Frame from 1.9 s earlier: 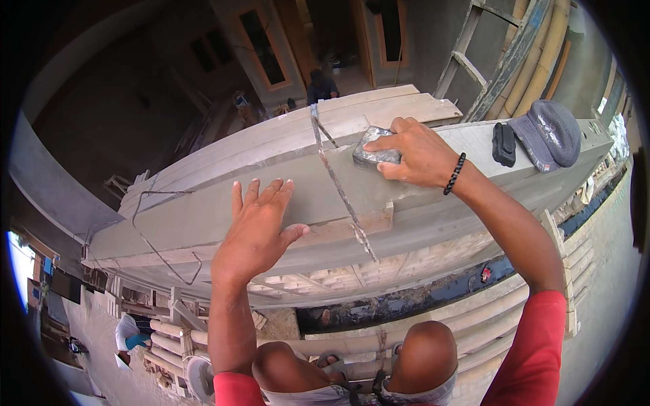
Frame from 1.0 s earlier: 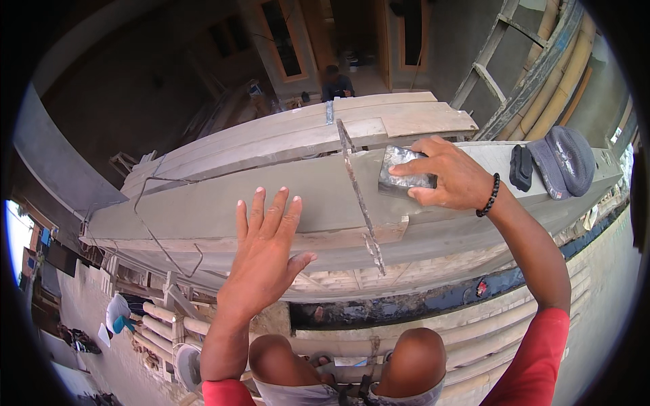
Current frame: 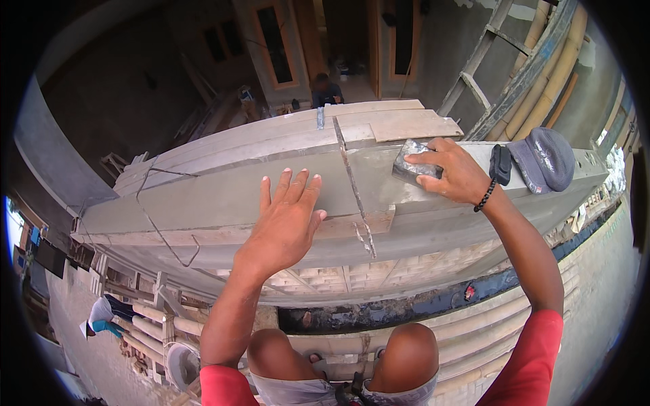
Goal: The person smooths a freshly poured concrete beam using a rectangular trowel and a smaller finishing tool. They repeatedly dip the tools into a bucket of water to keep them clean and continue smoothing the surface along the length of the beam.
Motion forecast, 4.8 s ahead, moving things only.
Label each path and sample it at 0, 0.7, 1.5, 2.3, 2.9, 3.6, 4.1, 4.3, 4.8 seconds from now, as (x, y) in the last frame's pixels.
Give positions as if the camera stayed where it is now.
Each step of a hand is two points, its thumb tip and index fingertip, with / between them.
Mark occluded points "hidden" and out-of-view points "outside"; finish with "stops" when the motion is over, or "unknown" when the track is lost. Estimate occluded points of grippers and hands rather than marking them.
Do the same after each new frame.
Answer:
dark rectangular sponge float block: (417, 162) (451, 171) (389, 149) (466, 164) (342, 172) (285, 184) (289, 208) (323, 187) (302, 194)
left hand: (323, 211)/(316, 178) (381, 213)/(366, 179) (337, 196)/(326, 172) (362, 252)/(337, 194) (387, 316)/(393, 277) (355, 340)/(374, 311) (339, 336)/(359, 312) (330, 335)/(343, 314) (327, 338)/(338, 315)
right hand: (419, 181)/(406, 161) (457, 191)/(453, 162) (394, 167)/(388, 146) (467, 181)/(465, 153) (346, 180)/(343, 146) (302, 202)/(291, 175) (303, 218)/(283, 194) (329, 208)/(313, 183) (310, 211)/(293, 188)

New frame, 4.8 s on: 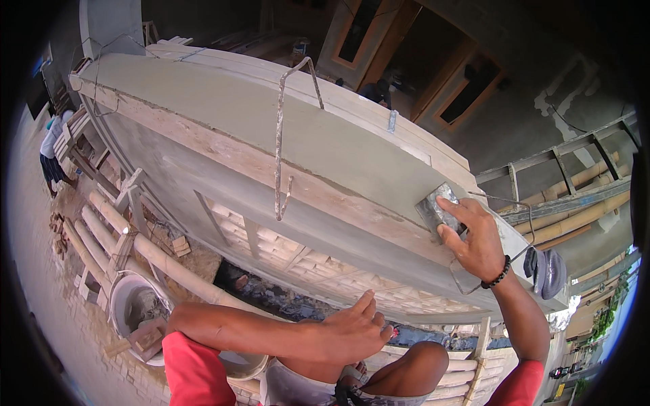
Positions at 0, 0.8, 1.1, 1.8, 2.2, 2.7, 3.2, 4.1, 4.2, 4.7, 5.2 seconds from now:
dark rectangular sponge float block: (443, 211) (418, 209) (322, 186) (421, 237) (472, 226) (443, 215) (447, 216) (433, 213) (436, 194) (444, 218) (432, 206)
left hand: (366, 344)/(389, 325) (359, 356)/(377, 335) (365, 359)/(383, 337) (360, 355)/(379, 337) (365, 361)/(385, 337) (367, 362)/(387, 339) (365, 362)/(383, 338) (361, 352)/(381, 332) (369, 354)/(392, 336) (365, 349)/(387, 329) (358, 352)/(380, 330)
right hand: (440, 230)/(436, 200) (415, 250)/(411, 206) (338, 224)/(315, 197) (422, 269)/(425, 238) (500, 218)/(472, 209) (467, 238)/(438, 204) (469, 237)/(441, 208) (443, 231)/(438, 198) (444, 215)/(442, 185) (443, 233)/(441, 199) (435, 223)/(431, 192)

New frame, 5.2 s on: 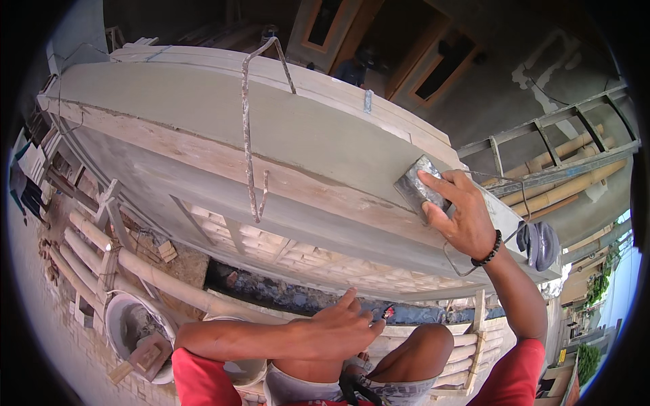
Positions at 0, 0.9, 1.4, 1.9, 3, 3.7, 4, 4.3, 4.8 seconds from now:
dark rectangular sponge float block: (424, 189) (451, 184) (424, 155) (421, 187) (445, 212) (417, 145) (442, 174) (400, 159) (399, 179)
left hand: (360, 345)/(380, 320) (394, 308)/(414, 278) (380, 231)/(391, 186) (372, 227)/(383, 184) unknown
right hand: (428, 207)/(422, 175) (447, 192)/(444, 168) (433, 168)/(429, 145) (435, 201)/(431, 173) (448, 223)/(448, 192) (421, 155)/(420, 132) (441, 180)/(435, 154) (415, 175)/(406, 147) (409, 194)/(397, 164)

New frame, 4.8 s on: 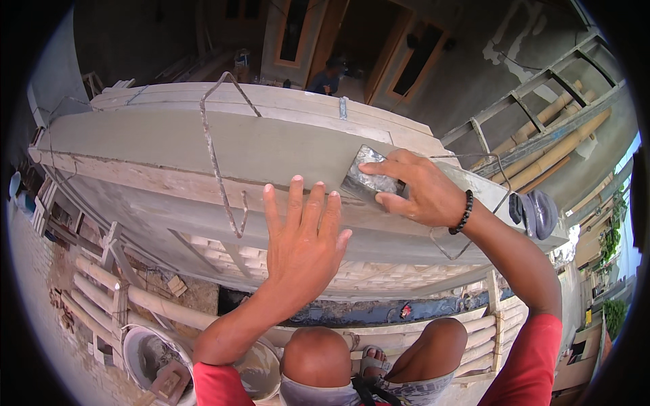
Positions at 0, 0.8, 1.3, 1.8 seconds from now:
dark rectangular sponge float block: (373, 177) (380, 180) (413, 203) (397, 149)
left hand: (341, 237)/(335, 197) (343, 245)/(341, 199) (351, 239)/(346, 189) (370, 229)/(367, 183)
right hand: (384, 190)/(369, 163) (397, 200)/(382, 170) (424, 215)/(416, 186) (408, 165)/(404, 143)

